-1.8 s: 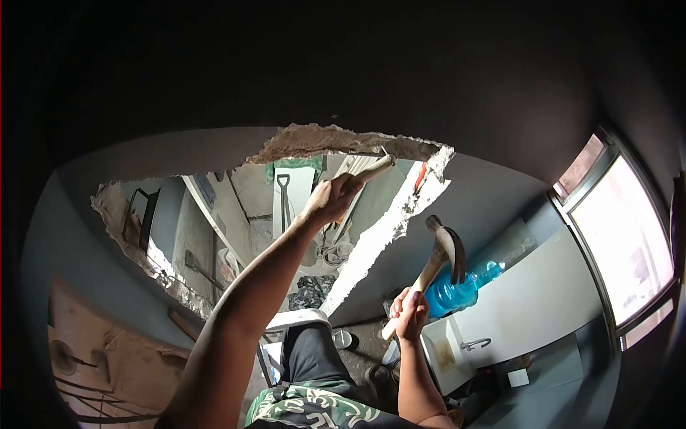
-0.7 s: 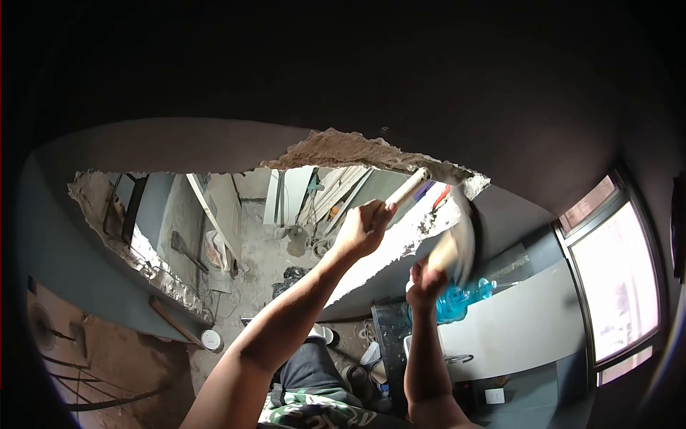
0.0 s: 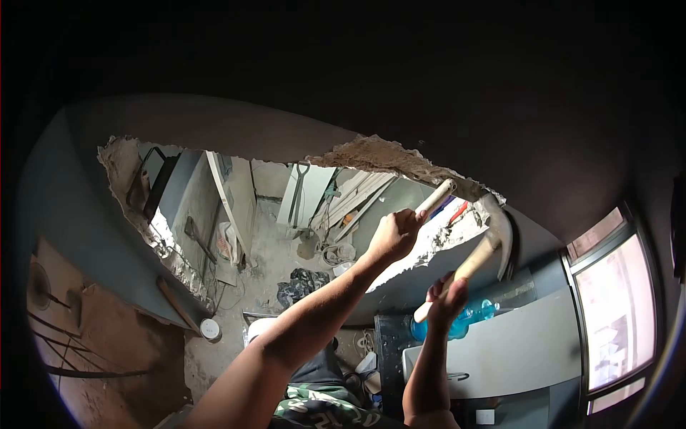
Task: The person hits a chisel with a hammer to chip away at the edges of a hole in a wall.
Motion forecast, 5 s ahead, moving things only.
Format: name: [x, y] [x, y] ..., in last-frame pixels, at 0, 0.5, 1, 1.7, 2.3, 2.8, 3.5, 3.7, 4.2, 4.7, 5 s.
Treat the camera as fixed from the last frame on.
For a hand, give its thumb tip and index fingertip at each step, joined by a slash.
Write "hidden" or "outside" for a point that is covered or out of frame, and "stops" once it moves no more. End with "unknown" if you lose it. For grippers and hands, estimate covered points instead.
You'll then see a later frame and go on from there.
claw hammer with wooden handle: [476, 258] [476, 257] [475, 250] [504, 302] [471, 262] [502, 305] [465, 265] [455, 292] [462, 289] [436, 247] [408, 250]
chisel with pale stick handle: [431, 202] [433, 201] [432, 202] [432, 201] [431, 200] [432, 200] [417, 205] [426, 218] [426, 210] [415, 204] [412, 203]
left hand: [424, 210]/[410, 227] [426, 212]/[413, 229] [426, 210]/[409, 229] [426, 209]/[412, 229] [425, 210]/[413, 229] [425, 211]/[414, 228] [409, 212]/[399, 224] [413, 232]/[403, 227] [414, 223]/[408, 223] [419, 213]/[413, 215] [421, 211]/[409, 227]
right hand: [467, 275]/[446, 278] [466, 276]/[446, 279] [462, 268]/[444, 276] [470, 297]/[453, 281] [449, 275]/[439, 278] [474, 311]/[461, 279] [454, 282]/[431, 289] [442, 313]/[425, 312] [452, 308]/[428, 308] [430, 273]/[434, 276] [410, 271]/[427, 275]

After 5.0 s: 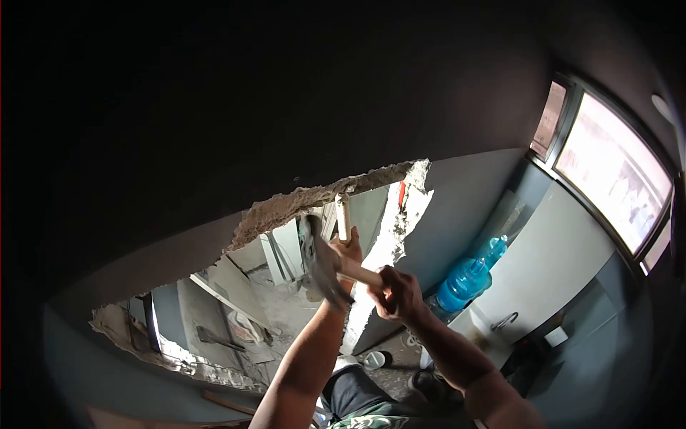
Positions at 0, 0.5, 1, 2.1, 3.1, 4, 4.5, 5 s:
claw hammer with wooden handle: [352, 270] [330, 304] [335, 316] [372, 244] [372, 324] [423, 225] [453, 222] [477, 218]
chisel with pale stick handle: [343, 221] [343, 220] [344, 221] [347, 217] [354, 245] [364, 208] [367, 207] [369, 207]
left hand: [354, 223]/[354, 242] [355, 227]/[355, 244] [356, 224]/[356, 242] [355, 226]/[350, 230] [358, 260]/[351, 264] [370, 221]/[368, 229] [374, 220]/[371, 235] [377, 218]/[376, 225]
right hand: [365, 287]/[383, 282] [357, 310]/[377, 290] [363, 317]/[381, 297] [387, 258]/[402, 258] [383, 336]/[395, 323] [418, 247]/[412, 257] [443, 246]/[432, 254] [464, 243]/[449, 249]

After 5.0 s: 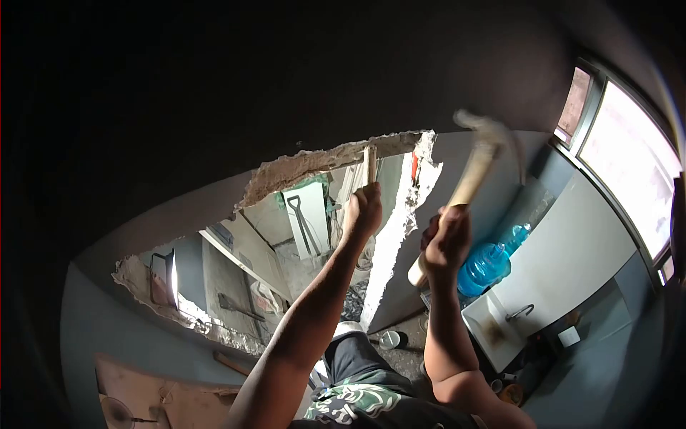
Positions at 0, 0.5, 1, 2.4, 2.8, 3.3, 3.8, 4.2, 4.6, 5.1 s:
claw hammer with wooden handle: [468, 182] [487, 187] [473, 178] [449, 244] [432, 286] [450, 223] [387, 210] [426, 187] [396, 298] [419, 240]
chisel with pale stick handle: [370, 172] [368, 172] [370, 171] [346, 211] [338, 217] [323, 188] [316, 190] [322, 185] [297, 254] [314, 193]
left hand: [375, 181]/[377, 190] [374, 182]/[376, 192] [375, 178]/[381, 199] [344, 224]/[334, 223] [330, 230]/[324, 225] [321, 205]/[314, 207] [314, 198]/[319, 201] [319, 192]/[318, 203] [295, 260]/[289, 261] [315, 206]/[308, 213]
right hand: [453, 207]/[440, 213] [470, 205]/[454, 209] [452, 203]/[437, 208] [441, 253]/[435, 264] [422, 298]/[428, 304] [429, 251]/[418, 250] [380, 244]/[383, 239] [386, 221]/[393, 224] [391, 308]/[402, 309] [416, 266]/[407, 277]

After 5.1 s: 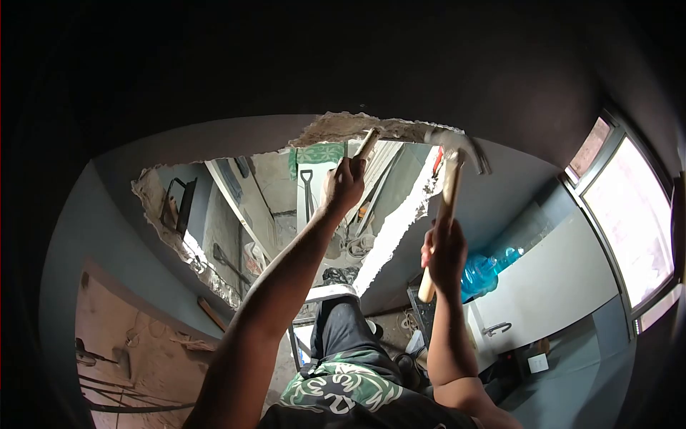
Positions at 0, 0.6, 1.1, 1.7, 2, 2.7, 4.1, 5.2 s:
claw hammer with wooden handle: [448, 198] [398, 174] [418, 158] [409, 235] [443, 201] [398, 208] [481, 181] [442, 200]
chisel with pale stick handle: [366, 148] [361, 149] [361, 145] [352, 188] [363, 158] stops
left hand: [363, 158]/[354, 164] [359, 155]/[352, 166] [361, 154]/[358, 161] [344, 199]/[337, 197] [359, 170]/[351, 171] [356, 162]/[353, 169] [364, 161]/[360, 173] [358, 166]/[356, 175]
right hand: [442, 217]/[432, 228] [393, 195]/[395, 194] [405, 183]/[405, 187] [404, 245]/[404, 253] [433, 220]/[425, 227] [393, 222]/[396, 225] [448, 194]/[440, 195] [407, 203]/[405, 202]

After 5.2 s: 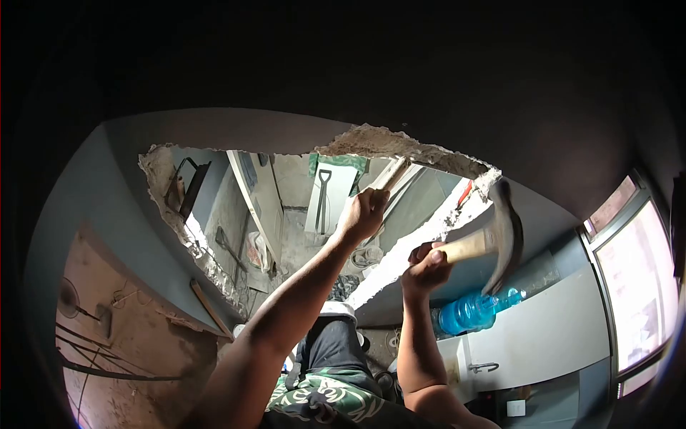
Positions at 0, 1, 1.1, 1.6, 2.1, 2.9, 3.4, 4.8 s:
claw hammer with wooden handle: [469, 247] [443, 278] [416, 287] [378, 351] [371, 378] [431, 285] [466, 283] [463, 287]
chisel with pale stick handle: [392, 178] [376, 220] [327, 242] [284, 284] [269, 277] [387, 183] stops
left hand: [387, 190]/[382, 198] [361, 231]/[351, 234] [328, 255]/[319, 263] [294, 293]/[291, 304] [276, 291]/[269, 290] [381, 194]/[366, 196] [384, 190]/[367, 193] [377, 195]/[366, 193]
right hand: [432, 242]/[429, 241] [420, 262]/[418, 268] [410, 280]/[409, 287] [377, 353]/[379, 358] [369, 385]/[372, 389] [414, 272]/[413, 278] [427, 241]/[424, 251] [425, 244]/[419, 251]

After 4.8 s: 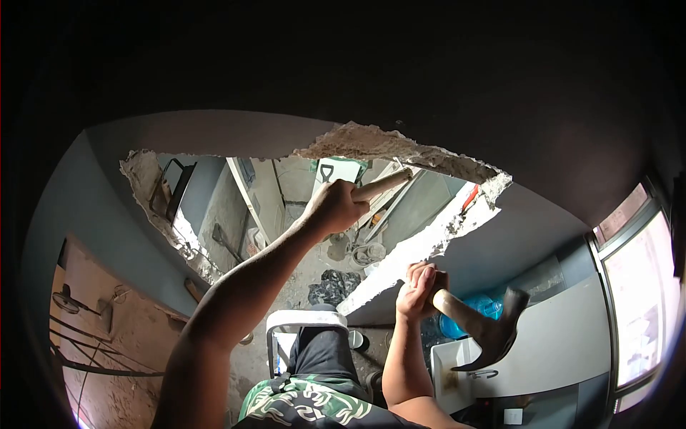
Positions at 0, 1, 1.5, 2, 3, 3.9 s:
claw hammer with wooden handle: [461, 313] [406, 238] [429, 270] [442, 270] [421, 247] [408, 238]
chisel with pale stick handle: [379, 186] [383, 179] [390, 191] [393, 190] [397, 184] [400, 191]
left hand: [366, 205]/[355, 202] [380, 207]/[367, 212] [376, 207]/[364, 206] [382, 207]/[368, 206] [397, 204]/[378, 211] [391, 209]/[374, 210]
right hand: [421, 262]/[414, 269] [385, 246]/[385, 260] [407, 267]/[403, 273] [405, 242]/[399, 252] [394, 247]/[391, 261] [397, 242]/[395, 252]

